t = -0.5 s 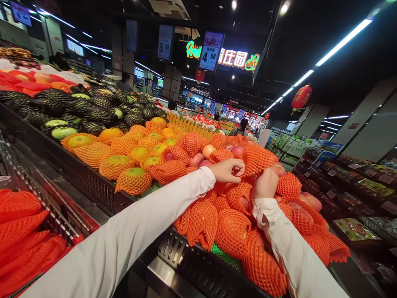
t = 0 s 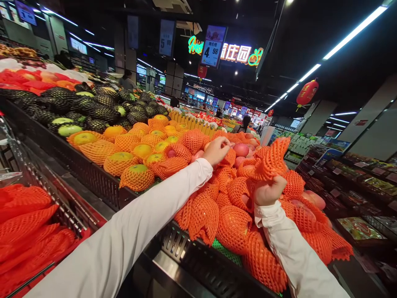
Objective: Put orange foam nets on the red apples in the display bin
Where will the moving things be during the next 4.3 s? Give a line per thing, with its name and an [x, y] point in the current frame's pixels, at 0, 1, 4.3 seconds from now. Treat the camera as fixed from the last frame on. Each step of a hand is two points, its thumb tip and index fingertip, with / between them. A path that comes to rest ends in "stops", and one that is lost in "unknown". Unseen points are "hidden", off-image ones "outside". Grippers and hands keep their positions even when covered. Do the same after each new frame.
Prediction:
orange foam net: [269, 161] [258, 158] [236, 163]
left hand: [226, 149]/[230, 149] [214, 171]/[214, 157] [236, 145]/[242, 148]
right hand: [262, 175]/[255, 173] [251, 168]/[251, 174] [225, 172]/[242, 145]

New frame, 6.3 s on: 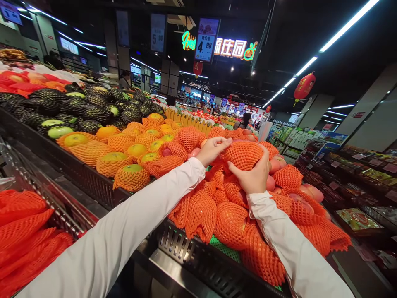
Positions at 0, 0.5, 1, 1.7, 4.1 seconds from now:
orange foam net: [243, 155] [238, 154] [207, 133] [222, 137] [222, 137]
red apple: [243, 156] [238, 155] [207, 134] [222, 138] [222, 138]
left hand: [238, 139]/[228, 147] [244, 159]/[245, 150] [215, 130]/[201, 129] [221, 140]/[219, 133] [148, 192]/[151, 182]
right hand: [231, 162]/[257, 144] [225, 163]/[256, 137] [241, 154]/[268, 138] [232, 160]/[241, 146] [231, 163]/[231, 155]

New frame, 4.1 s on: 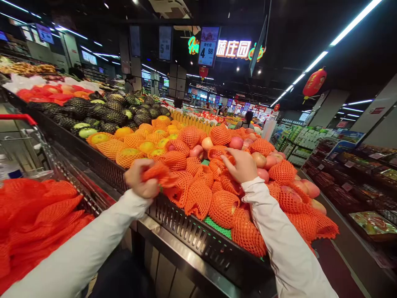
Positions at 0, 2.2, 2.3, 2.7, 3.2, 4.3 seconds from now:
orange foam net: [159, 173] [256, 145] [256, 145] [272, 144] [269, 143] [266, 142]
left hand: [155, 176]/[158, 168] [237, 157]/[239, 157] [236, 157]/[239, 157] [232, 145]/[235, 143] [235, 149]/[241, 139] [235, 141]/[241, 137]
right hand: [225, 156]/[226, 150] [271, 146]/[264, 145] [270, 146]/[260, 144] [263, 152]/[264, 154] [258, 154]/[258, 157] [257, 154]/[259, 158]

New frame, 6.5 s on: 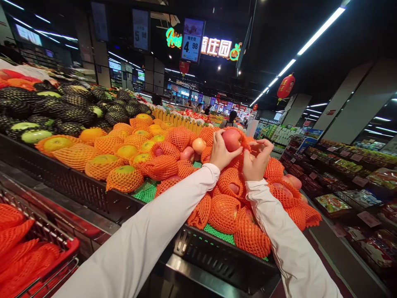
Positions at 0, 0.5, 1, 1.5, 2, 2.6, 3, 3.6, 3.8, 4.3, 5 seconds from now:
orange foam net: [247, 144] [248, 130] [249, 134] [259, 135] [251, 137] [257, 139] [249, 144] [251, 145] [251, 146] [244, 145] [235, 138]
red apple: [231, 140] [238, 143] [241, 146] [247, 146] [242, 147] [250, 145] [251, 144] [253, 148] [253, 149] [240, 149] [235, 140]
left hand: [241, 148]/[227, 133] [245, 152]/[234, 130] [241, 150]/[236, 127] [234, 145]/[244, 132] [232, 140]/[236, 140] [238, 142]/[242, 142] [236, 144]/[238, 144] [240, 155]/[239, 154] [246, 157]/[241, 152] [245, 153]/[238, 138] [229, 142]/[224, 130]
right hand: [247, 150]/[256, 143] [231, 153]/[255, 133] [231, 151]/[254, 139] [237, 149]/[263, 142] [233, 150]/[255, 142] [243, 146]/[263, 142] [247, 144]/[260, 144] [249, 144]/[262, 146] [251, 143]/[262, 145] [251, 146]/[251, 143] [237, 148]/[248, 137]

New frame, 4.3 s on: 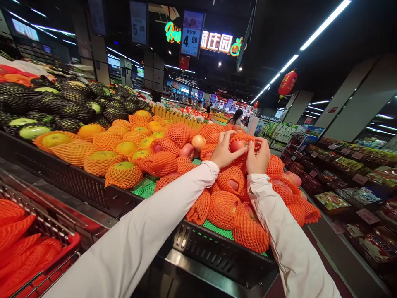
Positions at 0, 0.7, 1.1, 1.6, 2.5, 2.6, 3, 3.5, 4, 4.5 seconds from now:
orange foam net: [243, 142] [235, 134] [241, 135] [253, 139] [248, 142] [245, 144] [249, 144] [255, 146] [245, 147] [230, 139]
red apple: [239, 146] [235, 136] [240, 138] [252, 140] [246, 143] [243, 144] [246, 146] [253, 148] [244, 150] [230, 140]
left hand: [245, 149]/[238, 135] [228, 139]/[224, 126] [234, 136]/[233, 127] [236, 134]/[237, 142] [235, 137]/[233, 145] [232, 134]/[231, 142] [237, 139]/[233, 146] [245, 155]/[249, 148] [244, 160]/[251, 134] [232, 137]/[220, 135]
right hand: [250, 142]/[251, 139] [236, 145]/[248, 134] [234, 146]/[249, 134] unknown

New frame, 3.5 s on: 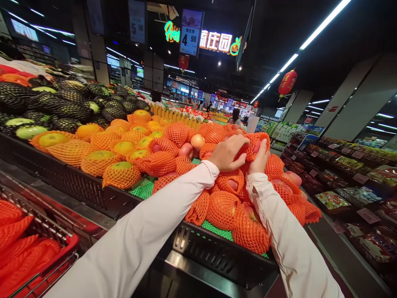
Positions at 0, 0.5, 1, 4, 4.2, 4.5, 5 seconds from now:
orange foam net: [255, 146] [244, 146] [230, 138] [235, 137] stops
red apple: [253, 147] [244, 149] [230, 140] [235, 138] stops
left hand: [245, 154]/[249, 147] [244, 159]/[251, 133] [231, 136]/[220, 134] unknown
right hand: [267, 140]/[257, 139] [254, 138]/[250, 132] [225, 151]/[236, 138] [232, 154]/[238, 153] [232, 155]/[238, 153] [231, 154]/[238, 152] [229, 148]/[231, 145]

